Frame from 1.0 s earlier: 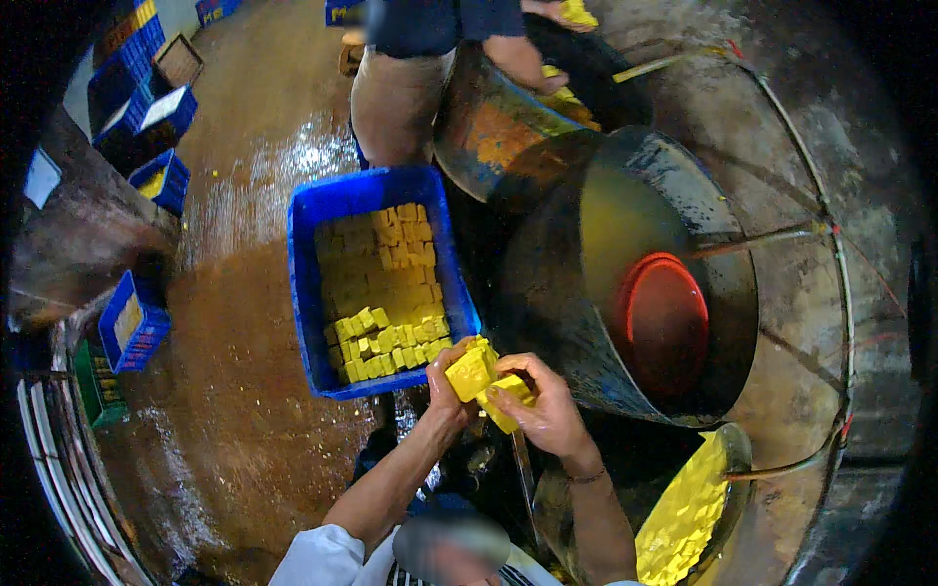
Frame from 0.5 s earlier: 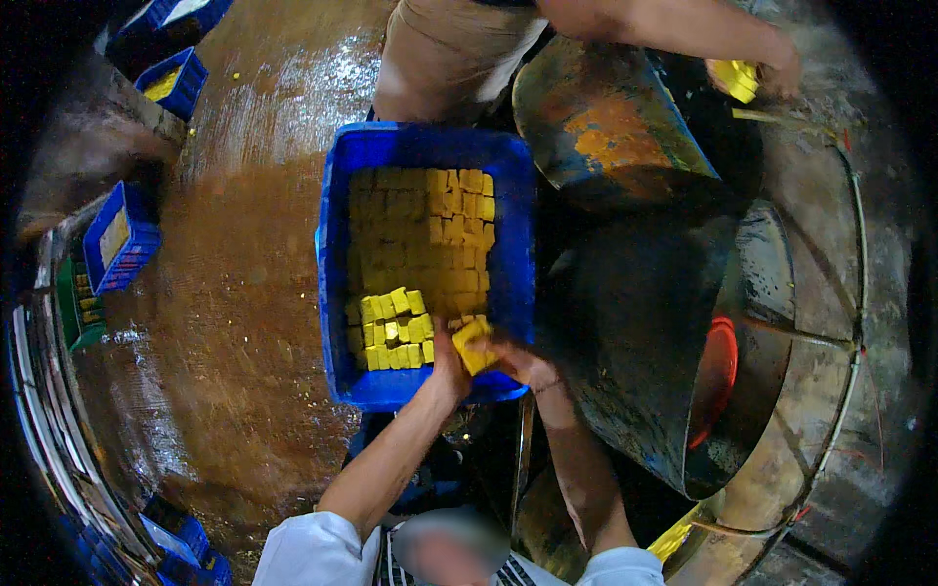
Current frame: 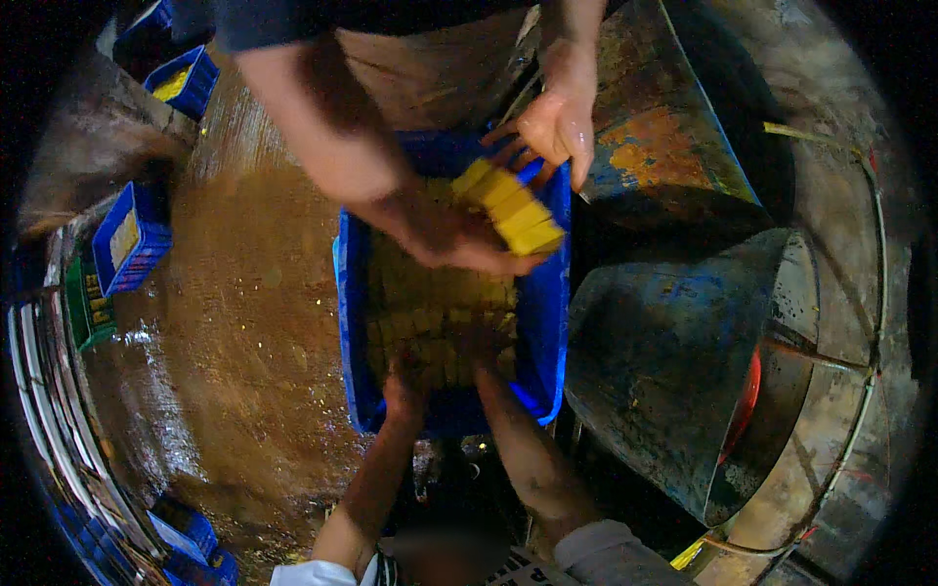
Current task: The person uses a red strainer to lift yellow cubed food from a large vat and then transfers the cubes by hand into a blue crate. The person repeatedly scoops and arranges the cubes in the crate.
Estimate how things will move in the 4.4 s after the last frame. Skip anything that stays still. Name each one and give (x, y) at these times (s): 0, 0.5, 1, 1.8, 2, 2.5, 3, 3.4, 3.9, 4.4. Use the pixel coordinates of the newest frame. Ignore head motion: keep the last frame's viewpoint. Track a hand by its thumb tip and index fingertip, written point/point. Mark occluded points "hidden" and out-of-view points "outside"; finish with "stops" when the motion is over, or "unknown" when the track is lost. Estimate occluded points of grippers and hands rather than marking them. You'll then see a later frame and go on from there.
bunch of yellow tofu cubes: hidden hidden hidden hidden hidden (669, 540) (677, 545) (682, 538) (720, 536) (722, 543)
left hand: (401, 351)/(412, 344) (502, 403)/(510, 387) (643, 580)/(654, 572) (632, 547)/(632, 549) (633, 539)/(629, 545) (671, 543)/(676, 535) (686, 526)/(684, 529) (688, 521)/(693, 525) (728, 524)/(736, 527) (732, 533)/(741, 533)
right hand: (463, 321)/(477, 302) (548, 470)/(564, 434) outside (652, 558)/(667, 552) (653, 541)/(663, 533) (668, 525)/(671, 522) (682, 559)/(682, 553) (693, 545)/(698, 534) (661, 492)/(671, 482) (664, 483)/(677, 472)

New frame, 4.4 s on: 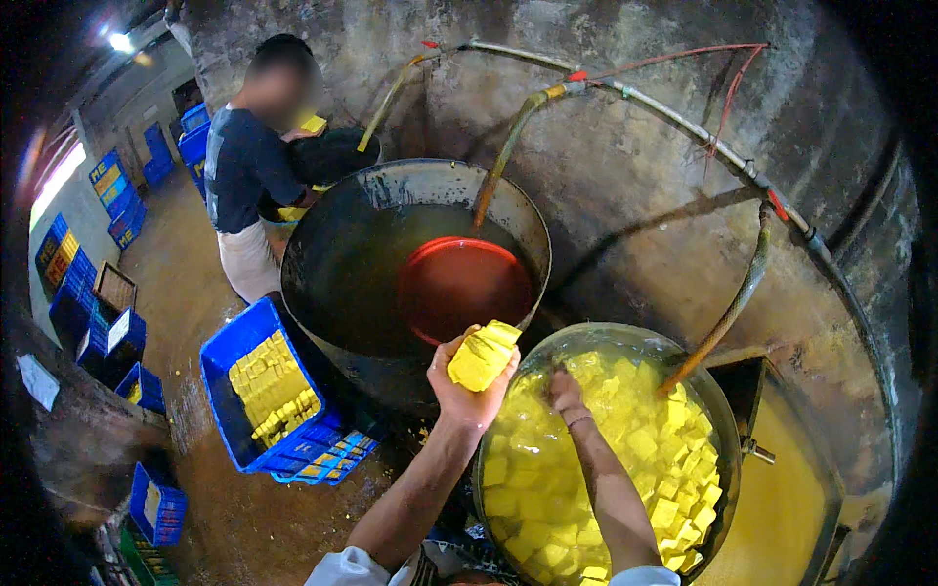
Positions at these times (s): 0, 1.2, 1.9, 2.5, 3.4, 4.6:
bunch of yellow tofu cubes: (482, 356) (265, 402) (312, 416) (275, 404) hidden hidden
left hand: (461, 338)/(481, 325) (264, 397)/(280, 382) (274, 409)/(291, 407) (308, 438)/(302, 426) (314, 404)/(308, 389) (501, 475)/(511, 465)
right hand: (553, 396)/(559, 376) (241, 396)/(246, 370) (334, 402)/(335, 406) (269, 404)/(278, 401) (312, 425)/(319, 409) (598, 443)/(603, 436)

